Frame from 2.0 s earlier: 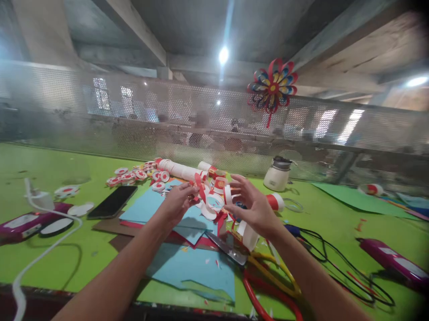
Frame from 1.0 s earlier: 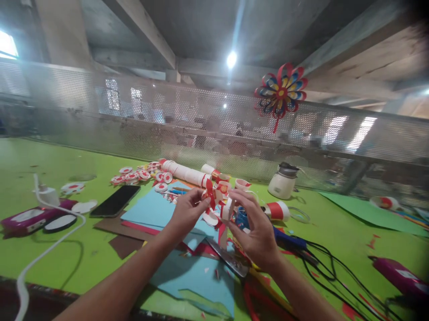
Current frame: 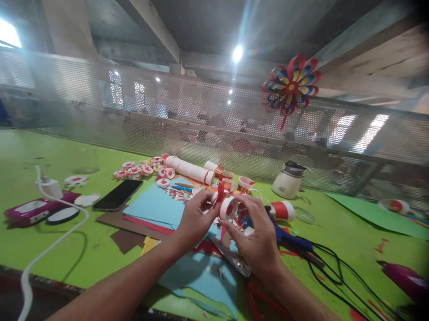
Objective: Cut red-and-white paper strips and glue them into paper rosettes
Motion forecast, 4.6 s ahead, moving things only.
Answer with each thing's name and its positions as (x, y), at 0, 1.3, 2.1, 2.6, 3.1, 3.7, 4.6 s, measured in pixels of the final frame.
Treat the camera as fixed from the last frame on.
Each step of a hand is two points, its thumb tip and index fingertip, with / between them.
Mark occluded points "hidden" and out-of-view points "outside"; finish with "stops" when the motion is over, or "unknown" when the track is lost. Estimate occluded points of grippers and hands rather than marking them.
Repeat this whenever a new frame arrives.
red-and-white paper strip rosette: (220, 193) (218, 211) (221, 214) (222, 213) (222, 210) (222, 204) (222, 208)
left hand: (222, 203)/(222, 202) (226, 216)/(228, 216) (228, 215)/(231, 215) (228, 212)/(230, 209) (232, 209)/(235, 203) (228, 204)/(225, 197) (220, 204)/(224, 199)
right hand: (225, 219)/(234, 197) (225, 217)/(227, 199) (228, 215)/(227, 203) (228, 216)/(229, 202) (230, 214)/(231, 200) (229, 218)/(230, 200) (226, 221)/(228, 204)

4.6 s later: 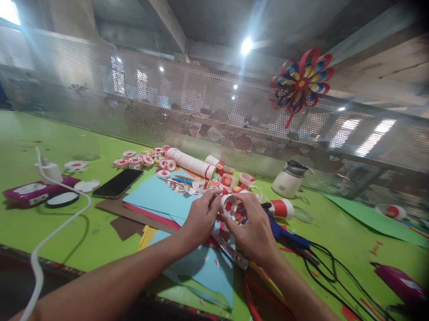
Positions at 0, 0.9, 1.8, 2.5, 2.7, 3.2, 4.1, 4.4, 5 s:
left hand: (222, 198)/(226, 193) (230, 202)/(231, 191) (227, 200)/(229, 195) (226, 201)/(229, 196) (227, 202)/(229, 197) (227, 203)/(228, 195) (225, 196)/(229, 200) (225, 197)/(226, 201) (227, 201)/(226, 202)
right hand: (227, 215)/(230, 198) (227, 211)/(234, 195) (228, 211)/(229, 195) (231, 211)/(230, 196) (231, 212)/(230, 196) (229, 213)/(229, 197) (232, 209)/(229, 200) (231, 209)/(233, 217) (232, 211)/(235, 218)

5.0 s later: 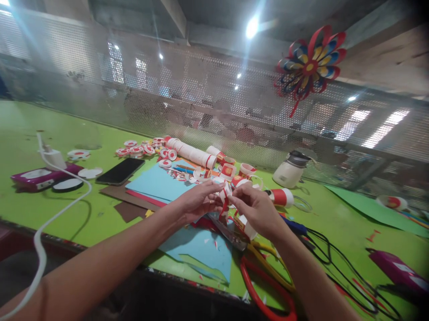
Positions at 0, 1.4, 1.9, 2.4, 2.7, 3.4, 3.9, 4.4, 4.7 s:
red-and-white paper strip rosette: (224, 194) (220, 197) (220, 195) (228, 191) (227, 186) (231, 186) (231, 190) stops
round white paper cup base: (228, 191) (228, 201) (226, 199) (234, 187) (232, 184) (236, 186) (237, 190) (238, 194) (237, 194)
left hand: (226, 187)/(226, 189) (225, 186)/(234, 202) (227, 191)/(234, 199) (226, 195)/(235, 181) (236, 191)/(238, 187) (238, 191)/(237, 192) (235, 193)/(236, 193) (235, 199)/(229, 203) (234, 201)/(235, 202)
right hand: (231, 197)/(234, 203) (231, 211)/(225, 185) (229, 207)/(227, 180) (238, 191)/(239, 169) (237, 191)/(237, 174) (242, 194)/(241, 199) (239, 197)/(240, 203) (241, 204)/(242, 212) (240, 205)/(241, 213)

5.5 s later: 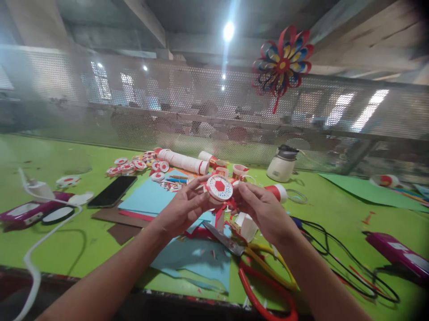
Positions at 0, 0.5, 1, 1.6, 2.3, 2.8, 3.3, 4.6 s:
round white paper cup base: (220, 188) (220, 189) (224, 194) (222, 197) (223, 196) (221, 190) (223, 189) (218, 197)
left hand: (210, 195)/(214, 177) (213, 202)/(214, 180) (215, 203)/(219, 185) (214, 215)/(218, 183) (216, 214)/(218, 184) (220, 207)/(218, 182) (217, 196)/(226, 192) (215, 202)/(222, 190)
right hand: (237, 186)/(230, 195) (235, 193)/(233, 189) (235, 194)/(229, 184) (241, 189)/(234, 189) (243, 186)/(237, 183) (231, 189)/(222, 196) (231, 188)/(225, 192) (225, 207)/(224, 196)

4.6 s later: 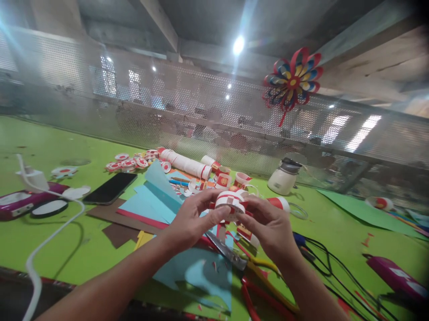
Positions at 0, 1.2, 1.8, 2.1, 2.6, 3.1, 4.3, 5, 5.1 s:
red-and-white paper strip rosette: (230, 199) (229, 203) (226, 207) (226, 208) (224, 204) (226, 215) (228, 210) (232, 216) (232, 217)
round white paper cup base: (230, 206) (229, 210) (227, 214) (226, 215) (222, 212) (226, 223) (228, 217) (232, 222) (231, 224)
left hand: (228, 211)/(234, 199) (227, 207)/(233, 198) (226, 208)/(235, 204) (225, 209)/(235, 205) (223, 203)/(227, 201) (234, 221)/(234, 217) (233, 214)/(234, 210) (235, 224)/(240, 216) (236, 225)/(240, 219)
right hand: (237, 217)/(237, 206) (234, 219)/(233, 210) (229, 221)/(229, 215) (227, 219)/(230, 217) (238, 214)/(231, 205) (236, 222)/(233, 226) (242, 219)/(233, 215) (245, 219)/(240, 224) (243, 223)/(239, 227)

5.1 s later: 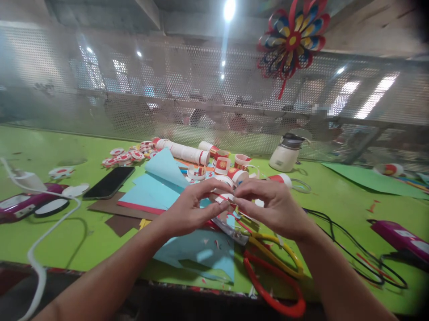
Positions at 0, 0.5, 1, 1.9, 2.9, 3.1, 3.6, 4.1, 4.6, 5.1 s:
red-and-white paper strip rosette: (225, 196) (224, 201) (223, 201) (222, 201) (222, 197) (221, 197) (225, 192) (227, 194) (219, 181) (220, 182)
round white paper cup base: (225, 203) (224, 207) (223, 208) (222, 208) (222, 204) (222, 204) (225, 199) (228, 202) (226, 184) (226, 186)
left hand: (229, 204)/(235, 198) (227, 204)/(233, 201) (226, 203)/(230, 203) (227, 203)/(230, 202) (230, 208)/(223, 200) (231, 204)/(224, 199) (224, 200)/(233, 191) (225, 199)/(231, 193) (222, 185)/(212, 186) (219, 187)/(221, 176)
right hand: (237, 201)/(234, 206) (231, 205)/(233, 214) (228, 206)/(231, 214) (229, 206)/(232, 215) (238, 209)/(228, 203) (230, 209)/(228, 201) (235, 203)/(231, 196) (236, 199)/(231, 191) (227, 196)/(230, 173) (225, 197)/(231, 173)

